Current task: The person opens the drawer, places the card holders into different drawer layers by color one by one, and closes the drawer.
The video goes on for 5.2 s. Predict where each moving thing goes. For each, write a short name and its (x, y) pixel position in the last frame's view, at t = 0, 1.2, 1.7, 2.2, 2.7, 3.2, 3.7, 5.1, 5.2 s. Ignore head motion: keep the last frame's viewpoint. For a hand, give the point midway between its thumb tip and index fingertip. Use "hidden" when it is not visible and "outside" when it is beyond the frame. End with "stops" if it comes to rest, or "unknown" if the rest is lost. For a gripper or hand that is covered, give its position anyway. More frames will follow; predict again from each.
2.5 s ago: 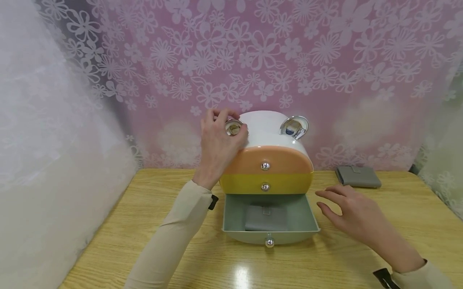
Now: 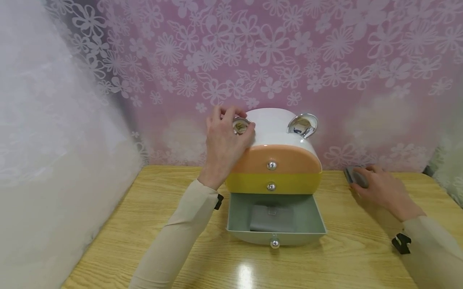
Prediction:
gray card holder: (361, 177) (360, 180) (361, 180) (364, 179) (366, 180) (367, 181) (364, 181) (355, 191) (354, 192)
right hand: (356, 179) (362, 183) (364, 182) (366, 181) (370, 182) (371, 184) (369, 185) (364, 196) (363, 198)

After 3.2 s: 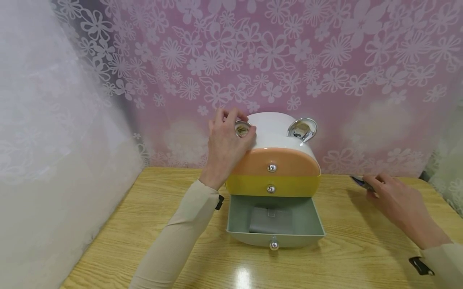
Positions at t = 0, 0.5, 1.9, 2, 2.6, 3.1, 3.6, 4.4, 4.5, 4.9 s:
gray card holder: (364, 184) (361, 183) (353, 193) (352, 193) (346, 200) (336, 205) (318, 208) (284, 208) (282, 208) (275, 206)
right hand: (368, 187) (367, 188) (361, 198) (360, 200) (354, 207) (345, 213) (327, 218) (292, 217) (289, 216) (280, 213)

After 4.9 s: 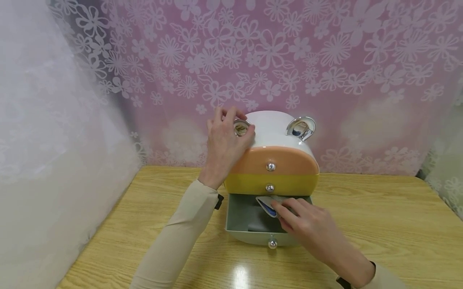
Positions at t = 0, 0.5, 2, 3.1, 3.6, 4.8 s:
right hand: (279, 212) (272, 213) (276, 243) (275, 247) (277, 246) (274, 229)

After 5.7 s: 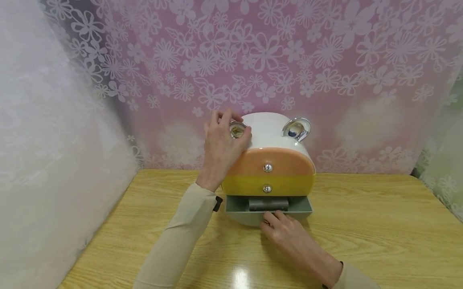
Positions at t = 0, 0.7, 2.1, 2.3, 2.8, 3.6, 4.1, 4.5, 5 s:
green drawer: (268, 211) (269, 208) (267, 204) (266, 203) (266, 202) (265, 203) (263, 203) stops
right hand: (270, 226) (270, 219) (270, 211) (270, 209) stops

